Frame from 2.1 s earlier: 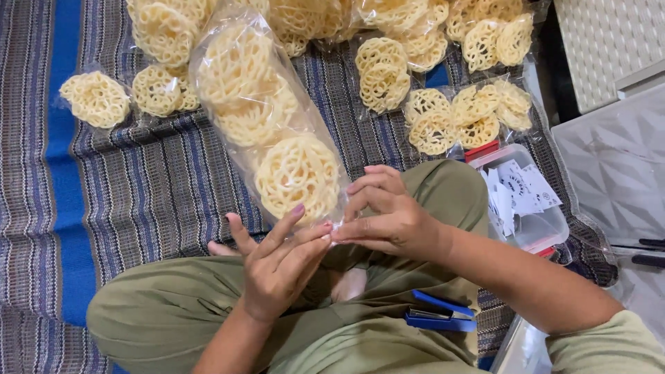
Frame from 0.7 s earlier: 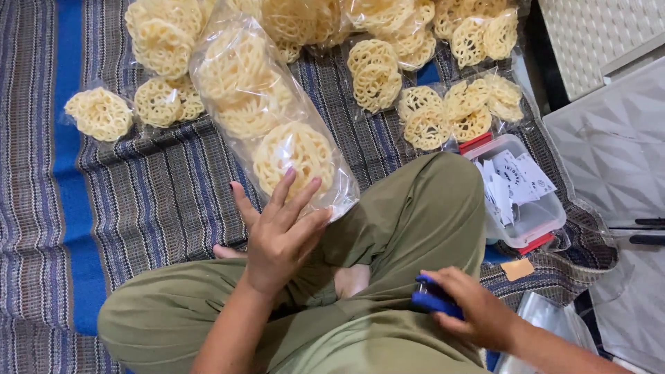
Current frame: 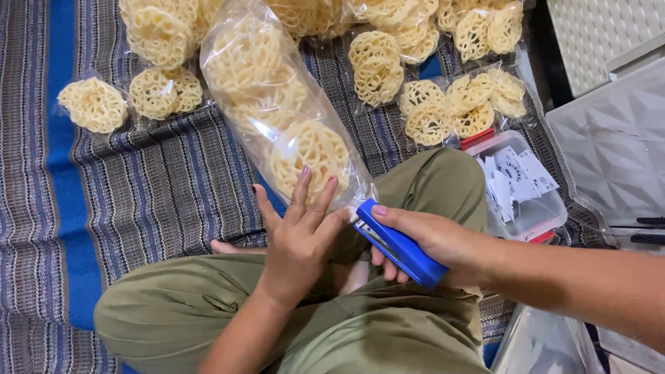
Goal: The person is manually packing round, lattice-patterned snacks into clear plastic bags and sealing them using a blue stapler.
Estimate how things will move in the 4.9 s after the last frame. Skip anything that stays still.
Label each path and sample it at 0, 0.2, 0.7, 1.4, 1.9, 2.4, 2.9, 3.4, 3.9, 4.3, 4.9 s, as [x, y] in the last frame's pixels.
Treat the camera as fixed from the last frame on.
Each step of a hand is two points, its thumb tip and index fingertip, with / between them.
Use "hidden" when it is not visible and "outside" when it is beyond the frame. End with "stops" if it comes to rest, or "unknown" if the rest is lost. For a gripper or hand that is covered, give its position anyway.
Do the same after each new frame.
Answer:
large labeled bag of snack packets: [281, 109] [284, 108] [276, 113] [279, 112] [278, 112] [268, 108] [202, 142] [234, 116] [278, 141] [252, 124] [79, 216]
blue stapler: [400, 244] [400, 240] [396, 246] [351, 212] [421, 185] [354, 206] [346, 168] [361, 166] stops
left hand: [343, 221]/[345, 208] [346, 224]/[349, 209] [343, 222]/[342, 214] [345, 214]/[340, 209] [352, 220]/[343, 194] [333, 213]/[321, 182] [168, 242]/[164, 241] [351, 145]/[339, 106] [223, 181]/[191, 173] [197, 171]/[194, 173] [87, 216]/[59, 203]
right hand: [381, 207]/[373, 247] [381, 206]/[371, 240] [390, 252]/[380, 241] [376, 228]/[371, 206] [367, 218]/[361, 196] [364, 202]/[345, 170] [350, 165]/[354, 149] [341, 137]/[297, 143] [374, 108]/[321, 123] [341, 125]/[329, 128] [168, 251]/[186, 211]

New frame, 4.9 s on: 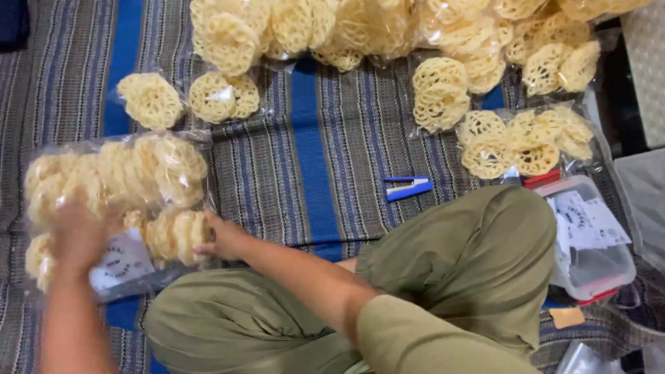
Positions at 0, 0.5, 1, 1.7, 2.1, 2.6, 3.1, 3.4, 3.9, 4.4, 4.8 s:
large labeled bag of snack packets: [120, 213] [103, 216] [114, 187] [122, 165] [173, 180] [142, 229] stops
large empty clear plastic bag: hidden hidden hidden hidden hidden outside outside outside outside outside [384, 239]
left hand: [115, 204]/[86, 188] [164, 265]/[144, 209] [163, 272]/[160, 226] [184, 267]/[157, 224] [174, 254]/[149, 210] [209, 217]/[200, 189] [356, 266]/[358, 238] [364, 267]/[366, 242] [356, 266]/[359, 242] [380, 282]/[390, 258] [346, 262]/[343, 237]
right hand: [195, 249]/[212, 207] [315, 193]/[310, 187] [229, 180]/[232, 182] [214, 177]/[211, 176] [354, 117]/[358, 111] [596, 341]/[609, 333] outside outside outside [535, 369]/outside [310, 214]/[296, 210]

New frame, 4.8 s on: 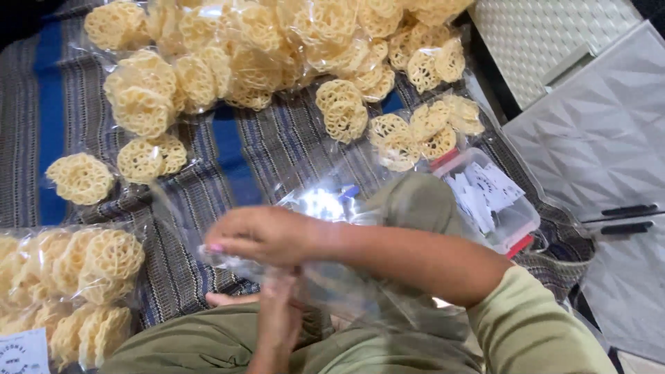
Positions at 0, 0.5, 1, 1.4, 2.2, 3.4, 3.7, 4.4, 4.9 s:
large empty clear plastic bag: [306, 244] [253, 229] [241, 227] [244, 217] [262, 185] [243, 111] [221, 184] [231, 180] [240, 190]
left hand: [294, 277]/[290, 255] [224, 272]/[221, 263] [227, 275]/[211, 259] [221, 280]/[213, 264] [266, 251]/[231, 225] [113, 260]/[95, 220] [137, 247]/[99, 229] [145, 236]/[161, 221] [190, 266]/[180, 245]
right hand: [225, 238]/[218, 237] [333, 169]/[336, 168] [360, 198]/[341, 181] [346, 145]/[342, 155] [357, 200]/[351, 191] [194, 156]/[133, 157] [239, 273]/[245, 273] [274, 264]/[282, 269] [285, 288]/[266, 277]

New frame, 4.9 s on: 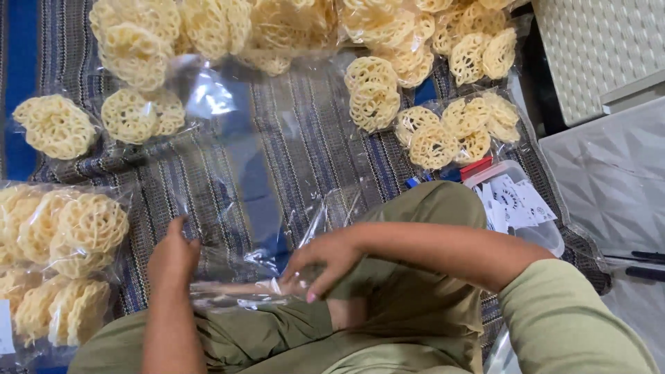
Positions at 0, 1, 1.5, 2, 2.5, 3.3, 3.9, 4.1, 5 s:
large empty clear plastic bag: [265, 182] [279, 184] stops
small packet of lattice snacks: [372, 92] [380, 87] [526, 81] [545, 84] [545, 84] [545, 84] [545, 84] [545, 84] hidden
small packet of lattice snacks: [409, 62] [409, 62] [409, 62] [403, 63] [473, 70] [293, 243] [310, 248] [309, 250] [331, 248]
small packet of lattice snacks: outside outside outside outside outside [394, 69] [483, 110] [497, 104] [485, 91]
small packet of lattice snacks: [379, 29] [379, 29] [379, 29] [379, 29] [379, 29] [379, 29] [379, 29] [379, 29] [537, 101]
left hand: [196, 245]/[187, 221] [200, 233]/[188, 218] [205, 236]/[193, 222] [209, 236]/[200, 221] [221, 226]/[215, 208] [291, 265]/[279, 239] [306, 270]/[301, 256] [306, 271]/[305, 261] [316, 259]/[308, 250]
right hand: [305, 295]/[282, 276] [382, 107]/[415, 68] [535, 82]/[590, 39] [404, 71]/[418, 85] [497, 89]/[496, 90] [410, 80]/[432, 61] [524, 101]/[523, 109] [538, 97]/[542, 87] [512, 109]/[548, 86]

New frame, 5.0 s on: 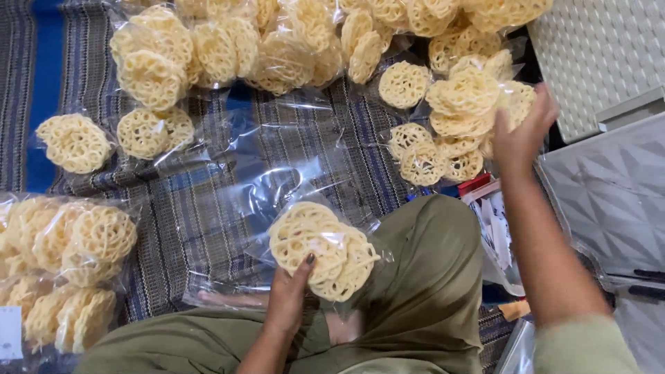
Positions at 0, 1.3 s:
small packet of lattice snacks: [322, 250] [370, 317]
small packet of lattice snacks: [513, 109] [531, 130]
left hand: [309, 261]/[302, 255] [310, 271]/[318, 257]
right hand: [497, 119]/[528, 97] [402, 324]/[409, 312]

